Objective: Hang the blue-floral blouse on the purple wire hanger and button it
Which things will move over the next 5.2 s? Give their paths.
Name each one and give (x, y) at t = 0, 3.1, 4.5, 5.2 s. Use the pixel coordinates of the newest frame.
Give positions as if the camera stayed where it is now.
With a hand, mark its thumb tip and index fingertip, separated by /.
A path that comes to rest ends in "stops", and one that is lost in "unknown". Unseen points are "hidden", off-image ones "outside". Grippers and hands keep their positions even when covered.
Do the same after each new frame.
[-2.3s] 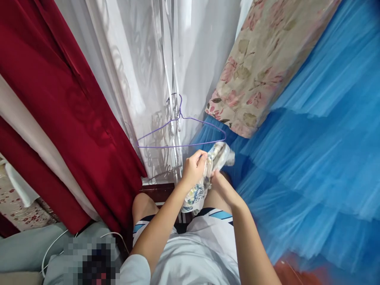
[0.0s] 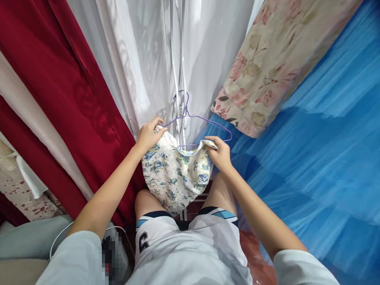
blue-floral white blouse: (176, 174) (172, 172) (178, 162) (178, 168)
purple wire hanger: (189, 128) (175, 124) stops
left hand: (166, 129)/(165, 123) (164, 179)/(164, 172) (191, 187)/(191, 190) (167, 121)/(169, 123)
right hand: (207, 145)/(205, 139) (180, 170)/(182, 175) (184, 125)/(185, 132) (178, 144)/(183, 147)

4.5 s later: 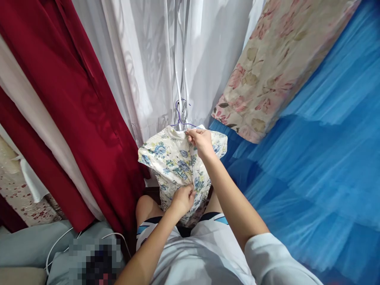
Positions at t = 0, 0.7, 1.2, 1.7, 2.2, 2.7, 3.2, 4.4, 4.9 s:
blue-floral white blouse: (181, 168) (181, 174) (189, 169) (191, 185) (203, 204) (209, 174) (185, 173) (169, 199) (169, 187)
purple wire hanger: (181, 128) (181, 128) (181, 128) (181, 128) (181, 128) (181, 128) (181, 128) (145, 150) (186, 152)
left hand: (194, 193)/(193, 196) (171, 128)/(173, 130) (145, 151)/(146, 154) unknown
right hand: (187, 132)/(188, 139) (181, 149)/(185, 153) (185, 169)/(188, 175) (199, 182)/(203, 188) (203, 183)/(201, 185) (220, 138)/(222, 138) (202, 136)/(197, 133) (187, 186)/(174, 166) (208, 174)/(209, 150)

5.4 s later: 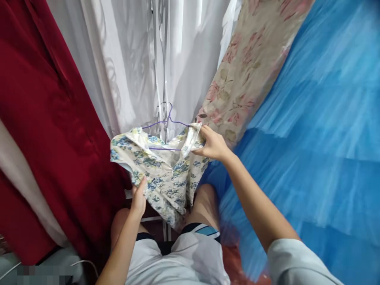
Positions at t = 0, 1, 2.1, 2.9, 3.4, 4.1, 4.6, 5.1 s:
blue-floral white blouse: (165, 176) (162, 186) (171, 169) (171, 174) (173, 166) (190, 178) (182, 225) (173, 190)
left hand: (145, 178)/(141, 173) (132, 193)/(124, 189) (172, 198)/(173, 198) (160, 163)/(160, 165) (125, 162)/(130, 162) (184, 179)/(186, 179) (180, 207)/(183, 195) (144, 190)/(144, 188)
right hand: (194, 151)/(192, 129) (166, 186)/(168, 195) (175, 138)/(170, 140) (169, 153)/(171, 159) (166, 173)/(169, 178) (188, 185)/(184, 184) (182, 207)/(179, 212) (189, 158)/(192, 160)

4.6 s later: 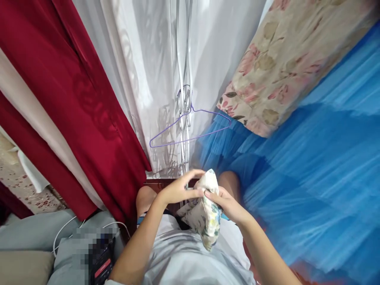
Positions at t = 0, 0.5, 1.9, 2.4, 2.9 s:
blue-floral white blouse: (205, 211) (194, 176) (191, 166) (190, 165) (182, 164)
purple wire hanger: (191, 123) (191, 123) (191, 123) (191, 123) (188, 116)
left hand: (204, 194)/(206, 181) (164, 173)/(165, 171) (159, 128)/(162, 124) (147, 133)/(151, 132) (138, 146)/(140, 146)
right hand: (205, 194)/(201, 197) (214, 143)/(217, 146) (229, 128)/(234, 135) unknown

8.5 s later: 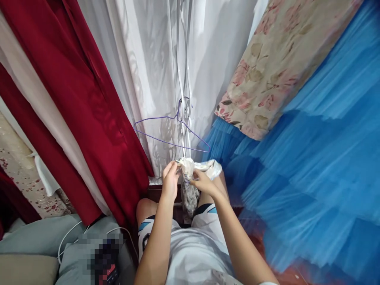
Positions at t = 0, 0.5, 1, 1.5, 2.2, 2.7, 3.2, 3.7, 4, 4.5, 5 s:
blue-floral white blouse: (191, 184) (200, 193) (199, 168) (186, 166) (192, 169) (193, 164) (152, 201) (189, 172) (186, 166) (187, 171) (188, 170)
purple wire hanger: (175, 131) (175, 131) (175, 131) (175, 131) (183, 125) (180, 117) (153, 158) (202, 127) (192, 121) (192, 129) (192, 129)
left hand: (180, 165)/(181, 164) (198, 186)/(198, 177) (175, 172)/(169, 177) (145, 141)/(147, 140) (166, 134)/(163, 136) (163, 130)/(161, 133) (168, 130)/(174, 146) (160, 140)/(172, 142) (161, 151)/(162, 148) (165, 170)/(164, 168) (167, 174)/(167, 172)
right hand: (189, 185)/(188, 179) (200, 174)/(204, 183) (208, 125)/(209, 132) (202, 130)/(204, 133) (228, 129)/(226, 136) (222, 111)/(222, 116) (197, 181)/(190, 151) (224, 150)/(226, 130) (215, 141)/(217, 120) (221, 164)/(216, 164) (187, 180)/(189, 185)

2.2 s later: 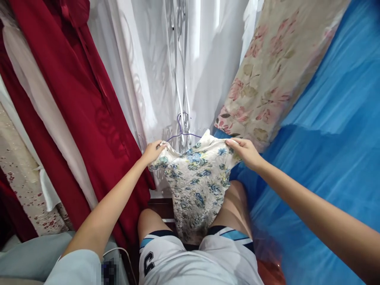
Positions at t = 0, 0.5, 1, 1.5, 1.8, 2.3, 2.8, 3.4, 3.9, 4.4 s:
blue-floral white blouse: (193, 182) (193, 176) (152, 217) (190, 185) (186, 179) (187, 184) (188, 182) (189, 183) (190, 183) (197, 178)
purple wire hanger: (182, 138) (180, 130) (154, 171) (200, 140) (191, 134) (191, 142) stops
left hand: (166, 146)/(164, 148) (163, 142)/(161, 146) (168, 143)/(174, 158) (160, 153)/(172, 154) (162, 164)/(162, 160) (165, 183)/(164, 181) (168, 187)/(168, 185) (168, 187)/(168, 186) (163, 191)/(155, 186) (196, 206)/(197, 208)
right hand: (226, 142)/(225, 149) (219, 125)/(220, 129) (197, 196)/(189, 164) (224, 162)/(224, 142) (214, 153)/(214, 133) (221, 177)/(216, 176) (188, 193)/(190, 199) (187, 195)/(189, 197) (194, 201)/(198, 206) (196, 196)/(202, 205)

